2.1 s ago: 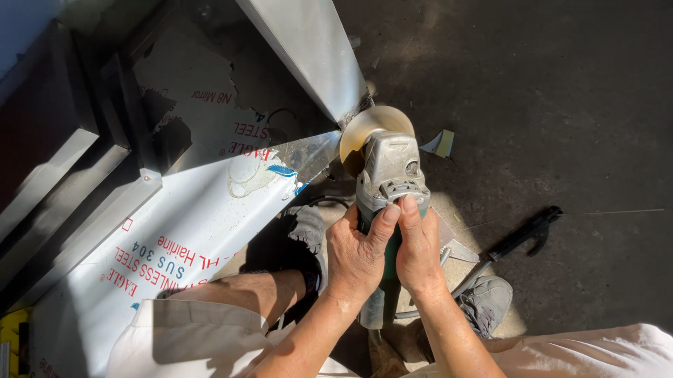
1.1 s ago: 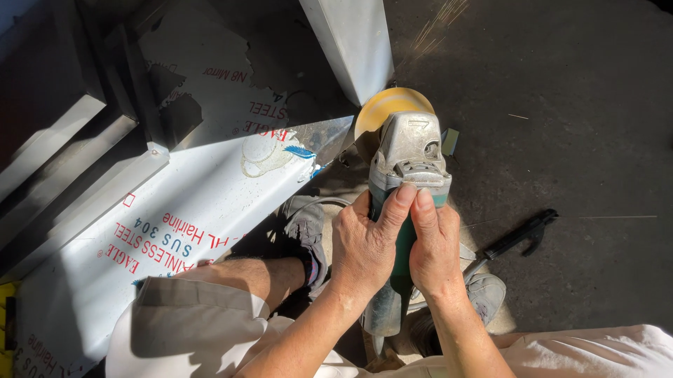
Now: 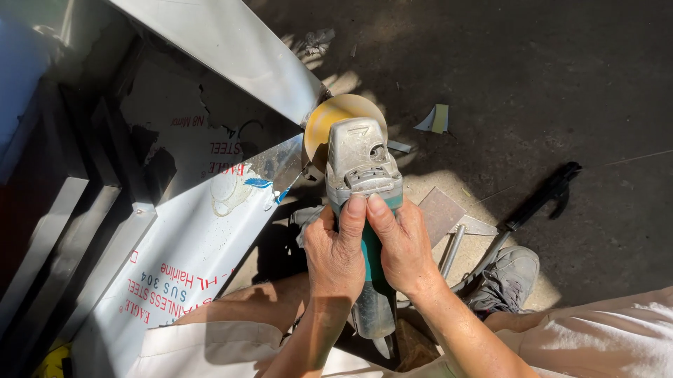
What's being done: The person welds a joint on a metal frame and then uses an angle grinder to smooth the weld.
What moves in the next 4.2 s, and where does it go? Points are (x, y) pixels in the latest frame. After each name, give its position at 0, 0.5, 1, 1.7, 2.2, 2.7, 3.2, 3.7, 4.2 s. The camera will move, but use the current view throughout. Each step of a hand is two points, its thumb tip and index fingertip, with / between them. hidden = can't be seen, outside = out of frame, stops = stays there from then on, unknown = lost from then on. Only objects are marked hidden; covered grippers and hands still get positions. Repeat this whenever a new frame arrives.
teal angle grinder: (364, 197) (366, 196) (368, 193) (366, 193) (364, 197) (366, 194) (366, 197) (379, 198) (370, 188)
left hand: (358, 198)/(366, 200) (359, 198)/(371, 198) (354, 197)/(371, 199) (354, 199)/(370, 198) (344, 208)/(373, 202) (349, 201)/(375, 203) (349, 205)/(371, 202) (357, 212)/(384, 193) (367, 242)/(390, 198)
right hand: (377, 202)/(359, 200) (376, 199)/(359, 195) (371, 201)/(363, 191) (372, 197)/(362, 188) (362, 205)/(363, 192) (362, 208)/(364, 195) (368, 210)/(366, 197) (383, 216)/(383, 189) (396, 223)/(410, 158)

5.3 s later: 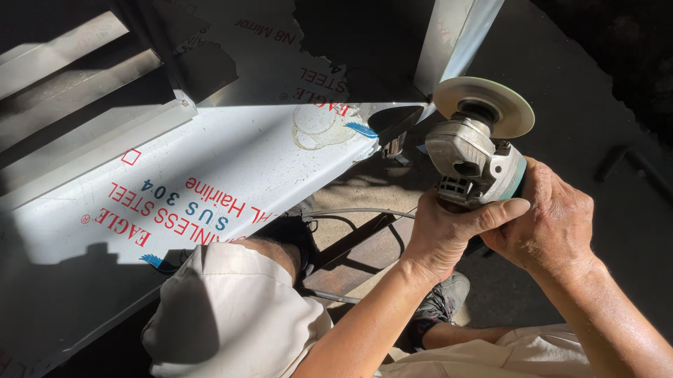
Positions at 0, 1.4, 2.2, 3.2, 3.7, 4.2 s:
teal angle grinder: (476, 168) (472, 199) (473, 195) stops
left hand: (511, 214)/(502, 189) (475, 208)/(474, 174) (472, 197)/(469, 169) stops
right hand: (473, 206)/(510, 161) (477, 260)/(509, 208) (473, 261)/(504, 211) (476, 261)/(504, 211) (475, 264)/(508, 214) (475, 261)/(504, 210)

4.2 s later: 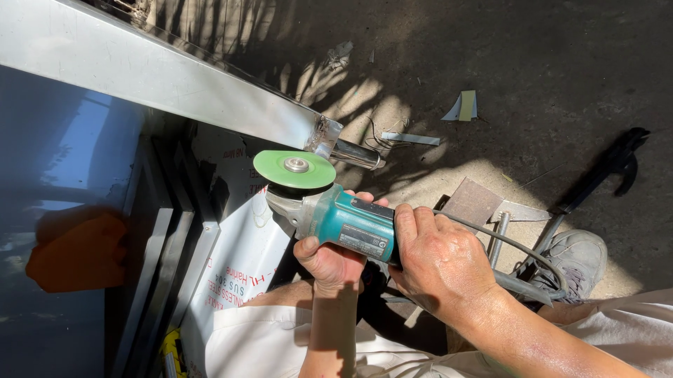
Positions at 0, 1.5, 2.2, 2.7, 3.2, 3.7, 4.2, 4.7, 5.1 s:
teal angle grinder: (347, 218) (379, 224) (366, 209) (367, 208) (371, 206) (366, 207) stops
left hand: (314, 238)/(352, 191) (361, 259)/(377, 243) (359, 226)/(367, 223) (358, 225)/(367, 223) (362, 222)/(373, 220) (359, 223)/(370, 216) (354, 225)/(365, 215) (356, 221)/(367, 212) (345, 224)/(366, 214)
right hand: (394, 269)/(398, 213) (417, 252)/(402, 236) (402, 236)/(382, 230) (404, 237)/(384, 235) (406, 235)/(385, 237) (398, 240)/(379, 254) (393, 243)/(378, 256) (394, 243)/(375, 252) (392, 242)/(385, 258)

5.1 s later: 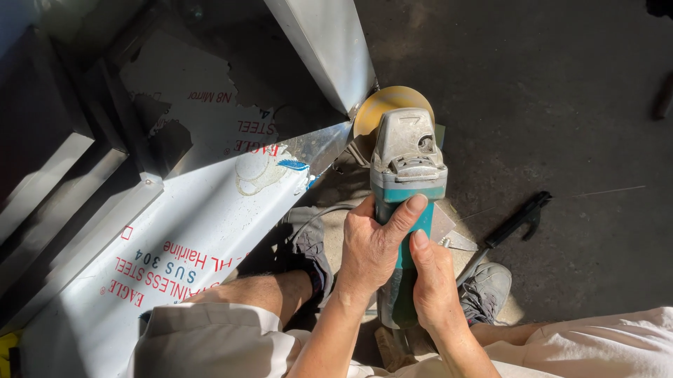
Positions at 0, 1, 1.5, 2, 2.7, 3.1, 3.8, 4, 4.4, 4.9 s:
teal angle grinder: (407, 191) (404, 194) (427, 197) (418, 191) (414, 192) (412, 188) (440, 200) (472, 212) (457, 196) (439, 177)
left hand: (418, 201)/(415, 199) (422, 199)/(419, 197) (464, 206)/(450, 206) (450, 192)/(438, 194) (447, 194)/(435, 194) (439, 203)/(425, 205) (425, 225)/(413, 216) (454, 231)/(445, 232) (435, 216)/(423, 250) (450, 173)/(439, 181)
right hand: (423, 237)/(395, 256) (422, 238)/(392, 246) (460, 241)/(431, 274) (452, 237)/(419, 265) (446, 239)/(415, 270) (443, 233)/(405, 250) (471, 239)/(441, 206) (484, 218)/(455, 212) (460, 202)/(437, 213) (447, 182)/(418, 205)

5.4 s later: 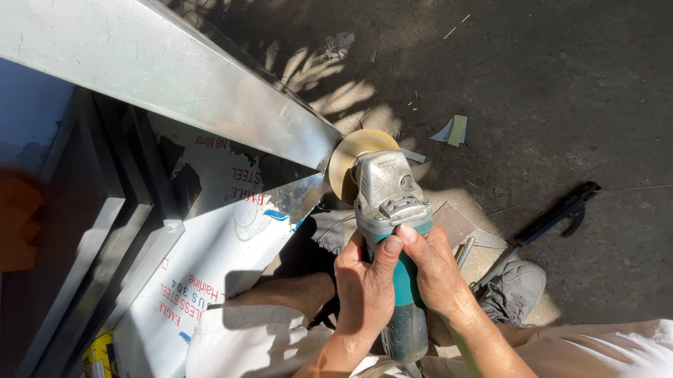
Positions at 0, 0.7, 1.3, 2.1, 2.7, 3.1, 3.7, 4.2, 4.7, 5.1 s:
teal angle grinder: (393, 226) (391, 223) (392, 232) (392, 225) (394, 232) (392, 234) (393, 235) (386, 236) stops
left hand: (397, 239)/(393, 226) (396, 242)/(391, 226) (396, 243)/(390, 229) (393, 243)/(388, 229) (388, 247)/(395, 235) (387, 251)/(393, 236) (389, 254)/(394, 239) (382, 256)/(390, 242) stops
right hand: (406, 232)/(383, 238) (404, 233)/(382, 237) (408, 234)/(385, 233) (403, 233)/(382, 233) (402, 240)/(386, 245) (401, 241)/(385, 249) (409, 246)/(386, 246) (402, 249)/(383, 254) stops

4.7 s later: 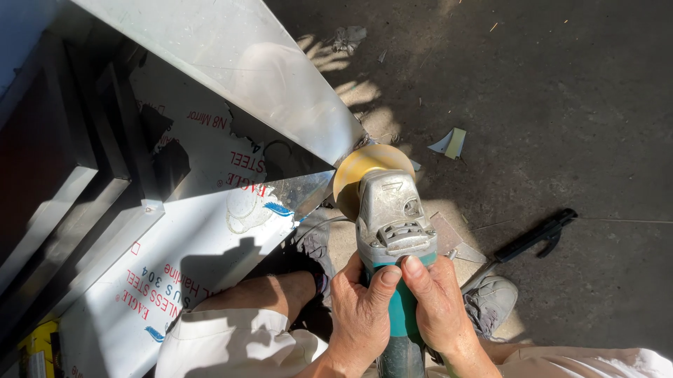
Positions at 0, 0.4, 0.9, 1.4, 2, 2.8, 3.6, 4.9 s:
teal angle grinder: (396, 246) (398, 244) (404, 238) (406, 235) (408, 236) (409, 233) (404, 229) (400, 232)
left hand: (396, 265)/(397, 249) (395, 267)/(398, 249) (401, 260)/(404, 245) (405, 256)/(404, 242) (412, 251)/(408, 237) (417, 251)/(405, 238) (416, 247)/(400, 231) (418, 254)/(396, 234)
right hand: (415, 259)/(386, 262) (413, 260)/(386, 261) (420, 255)/(391, 260) (421, 249)/(391, 250) (429, 247)/(396, 243) (432, 242)/(399, 245) (429, 240)/(396, 240) (426, 240)/(393, 223)

